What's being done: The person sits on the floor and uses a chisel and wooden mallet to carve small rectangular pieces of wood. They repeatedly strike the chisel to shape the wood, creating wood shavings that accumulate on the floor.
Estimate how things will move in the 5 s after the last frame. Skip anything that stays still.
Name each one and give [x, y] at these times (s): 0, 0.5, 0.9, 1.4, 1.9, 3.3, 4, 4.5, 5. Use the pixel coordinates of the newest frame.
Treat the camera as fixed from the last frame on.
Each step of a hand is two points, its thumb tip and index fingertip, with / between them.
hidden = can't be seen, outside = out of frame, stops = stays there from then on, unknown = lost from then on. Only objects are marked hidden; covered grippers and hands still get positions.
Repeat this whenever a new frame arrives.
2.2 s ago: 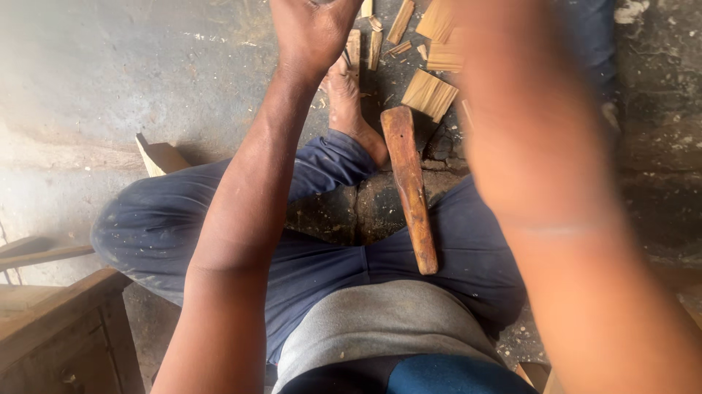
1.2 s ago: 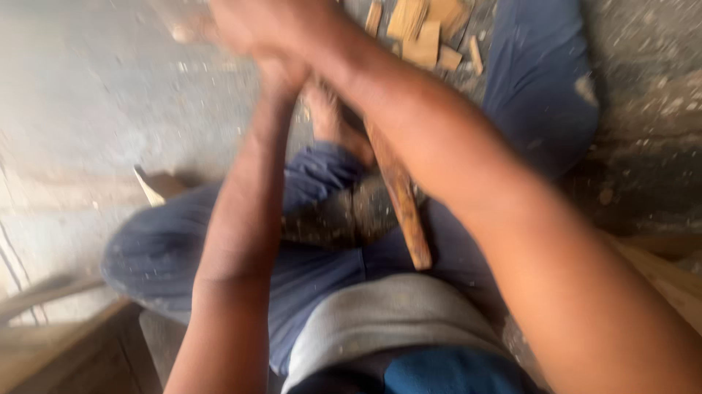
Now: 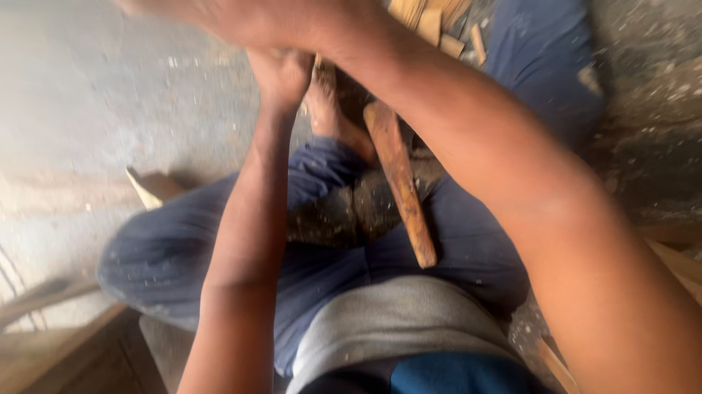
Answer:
chisel with metal-ringed wooden handle: hidden [188, 30] [138, 134] [143, 141] [147, 143] hidden [296, 29] [214, 20] [138, 113]
thin wooden stick: hidden hidden [316, 43] [294, 40] [291, 61] hidden hidden [335, 42] [456, 43]
left hand: [311, 22]/[298, 17] [182, 5]/outside [104, 100]/[99, 114] [119, 106]/[115, 126] [140, 100]/[135, 124] outside [335, 12]/outside [241, 20]/[219, 19] [98, 77]/[113, 95]

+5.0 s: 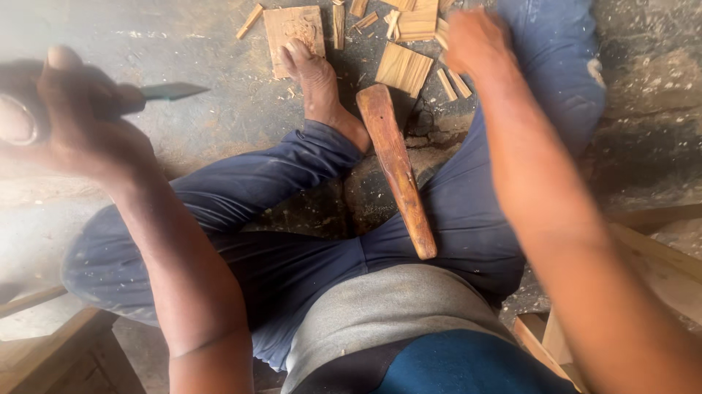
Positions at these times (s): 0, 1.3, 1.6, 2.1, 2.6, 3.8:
chisel with metal-ringed wooden handle: [104, 103] [83, 114] [77, 114] [61, 116] [47, 121] [42, 124]
thin wooden stick: [443, 35] hidden hidden hidden [452, 74] [452, 74]
left hand: [57, 60]/[75, 81] [37, 66]/[79, 89] [31, 67]/[74, 88] [17, 71]/[0, 80] [21, 68]/outside [25, 61]/[40, 88]
right hand: [440, 54]/[454, 37] [454, 71]/[461, 65] [454, 22]/[462, 15] [431, 11]/[436, 6] unknown

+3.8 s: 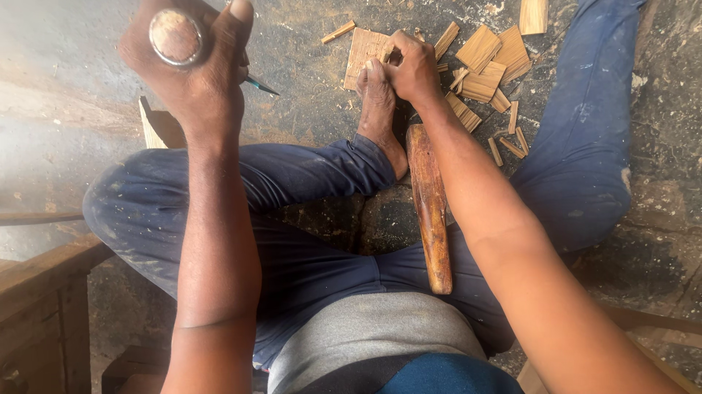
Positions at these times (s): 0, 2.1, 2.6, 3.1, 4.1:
chisel with metal-ringed wooden handle: [214, 60] hidden hidden [342, 15] [237, 109]
small pale wooden strip: [388, 53] hidden hidden hidden [411, 22]
right hand: [371, 58]/[388, 59] [428, 145]/[433, 113] unknown

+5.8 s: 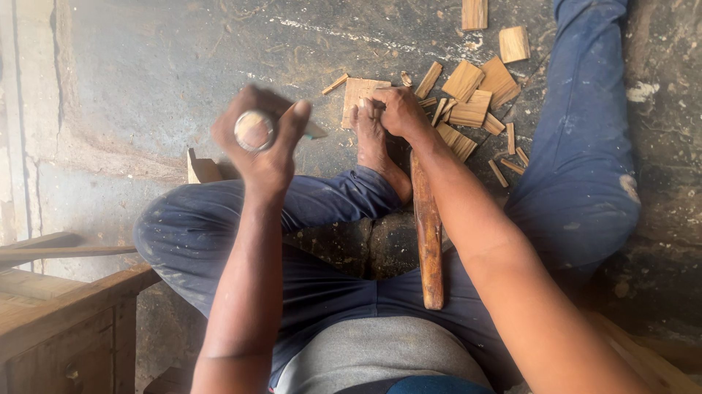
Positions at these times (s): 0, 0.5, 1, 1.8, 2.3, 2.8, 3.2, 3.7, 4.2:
chisel with metal-ringed wooden handle: [279, 130] [379, 56] [356, 57] hidden hidden [321, 60] [257, 132] [205, 173] [193, 158]
small pale wooden strip: [375, 102] hidden hidden hidden hidden hidden [397, 92] [495, 52] [544, 80]
left hand: [301, 102]/[291, 114] [419, 33]/[392, 47] [386, 34]/[369, 38] [379, 59]/[369, 43] [376, 38]/[366, 34] [352, 34]/[338, 32] [273, 119]/[258, 114] [210, 142]/[207, 158] [194, 130]/[189, 146]
right hand: [370, 105]/[370, 99] [437, 66]/[435, 47] [382, 17]/[403, 22] [276, 43]/[330, 62] [302, 22]/[338, 36] [301, 22]/[304, 22] [395, 101]/[394, 87] [470, 77]/[475, 77] [541, 98]/[536, 98]

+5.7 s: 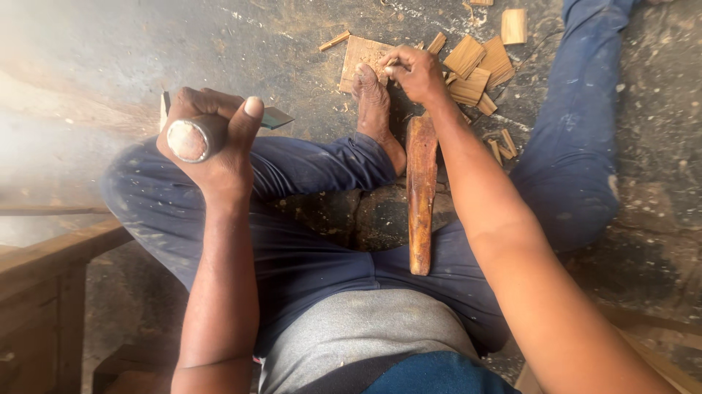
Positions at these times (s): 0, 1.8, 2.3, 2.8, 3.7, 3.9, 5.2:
chisel with metal-ringed wooden handle: [227, 129] [425, 37] [379, 29] hidden hidden outside [208, 80]
left hand: [256, 99]/[234, 116] [461, 48]/[450, 23] [408, 0]/[399, 16] [420, 46]/[420, 16] [406, 20]/[397, 10] outside [190, 44]/[179, 55]
right hand: [388, 69]/[384, 62] [445, 49]/[452, 56] unknown

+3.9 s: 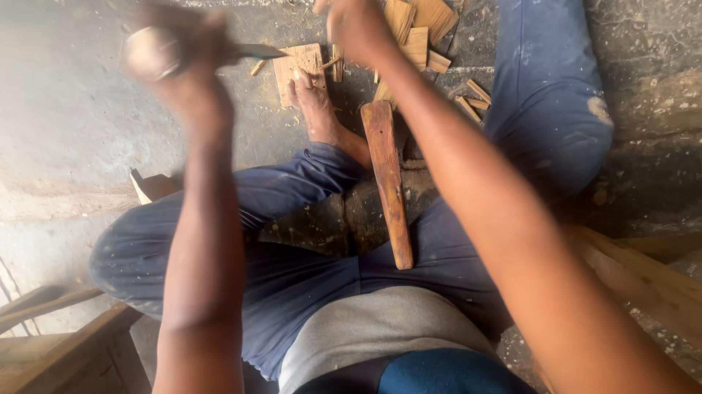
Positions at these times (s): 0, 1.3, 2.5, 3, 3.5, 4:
chisel with metal-ringed wooden handle: [205, 53] [142, 160] [146, 164] [145, 165] [142, 165] [152, 172]
long narrow wooden strip: hidden hidden [363, 66] [305, 81] [313, 78] [312, 69]
left hand: [213, 32]/[196, 27] [114, 137]/[109, 148] [136, 134]/[128, 146] [141, 133]/[132, 148] [146, 132]/[137, 150] [147, 144]/[139, 160]
right hand: [331, 17]/[329, 15] [435, 78]/[444, 67] [371, 69]/[374, 65] [315, 85]/[312, 76] [319, 77]/[315, 71] [324, 70]/[318, 64]

